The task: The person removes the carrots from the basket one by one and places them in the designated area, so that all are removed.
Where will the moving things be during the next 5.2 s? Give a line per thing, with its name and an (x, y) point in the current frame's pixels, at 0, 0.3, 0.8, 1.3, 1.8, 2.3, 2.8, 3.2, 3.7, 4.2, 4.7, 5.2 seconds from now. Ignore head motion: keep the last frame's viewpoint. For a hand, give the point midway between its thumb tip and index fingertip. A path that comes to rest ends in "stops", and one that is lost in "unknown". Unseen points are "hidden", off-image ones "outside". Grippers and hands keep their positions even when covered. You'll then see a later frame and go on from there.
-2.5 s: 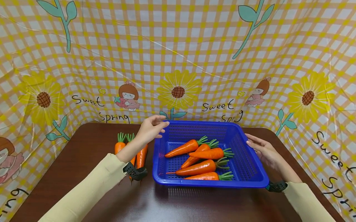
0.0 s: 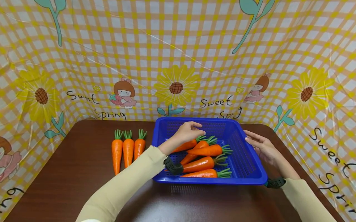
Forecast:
orange carrot with green top: (207, 151) (207, 151) (207, 151) (207, 151) (207, 151) (207, 152) (208, 152) (206, 152) (202, 153) (199, 155) stops
left hand: (213, 130) (216, 131) (222, 137) (224, 141) (224, 144) (223, 146) (223, 146) (220, 146) (217, 150) (212, 154) (213, 150) (214, 149)

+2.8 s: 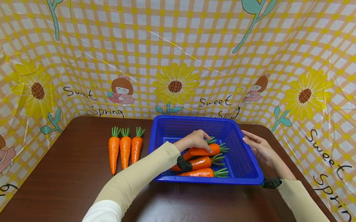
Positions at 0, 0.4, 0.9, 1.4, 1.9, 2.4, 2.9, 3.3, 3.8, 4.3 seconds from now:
orange carrot with green top: (205, 150) (204, 151) (200, 152) (197, 153) (196, 154) (196, 153) (195, 154) (194, 154) (194, 152) (193, 150)
left hand: (220, 145) (218, 146) (214, 149) (209, 153) (210, 149) (211, 148) (208, 149) (208, 151) (207, 149) (208, 146)

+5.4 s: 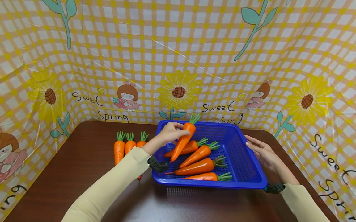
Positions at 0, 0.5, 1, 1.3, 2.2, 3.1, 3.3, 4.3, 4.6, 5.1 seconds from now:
orange carrot with green top: (183, 139) (179, 139) (172, 137) (167, 136) (156, 135) (138, 140) (132, 142) (109, 149) (106, 152) (107, 155)
left hand: (197, 130) (191, 128) (184, 125) (179, 124) (167, 121) (149, 128) (144, 128) (119, 136) (117, 139) (117, 144)

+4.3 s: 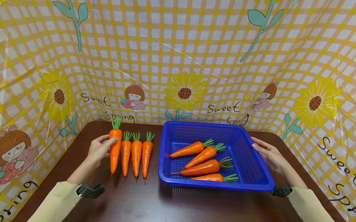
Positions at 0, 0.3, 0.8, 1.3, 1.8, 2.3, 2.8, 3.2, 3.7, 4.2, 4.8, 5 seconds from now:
orange carrot with green top: (115, 149) (113, 151) (113, 154) (114, 156) (114, 156) (113, 156) (115, 158) (117, 158) stops
left hand: (126, 136) (123, 139) (123, 144) (124, 147) (124, 148) (123, 148) stops

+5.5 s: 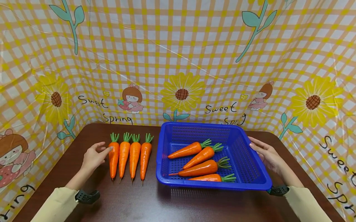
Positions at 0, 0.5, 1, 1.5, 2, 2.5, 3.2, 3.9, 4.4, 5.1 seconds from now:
left hand: (120, 144) (127, 139) (137, 139) (147, 136) (158, 132) (170, 128) (187, 126) (196, 125) (204, 131) (207, 136)

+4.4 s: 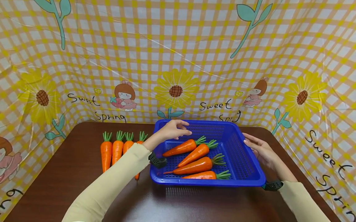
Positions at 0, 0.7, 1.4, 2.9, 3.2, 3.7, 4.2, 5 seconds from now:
left hand: (199, 128) (202, 134) (201, 139) (197, 144) (197, 146) (196, 146) (196, 147) (198, 144)

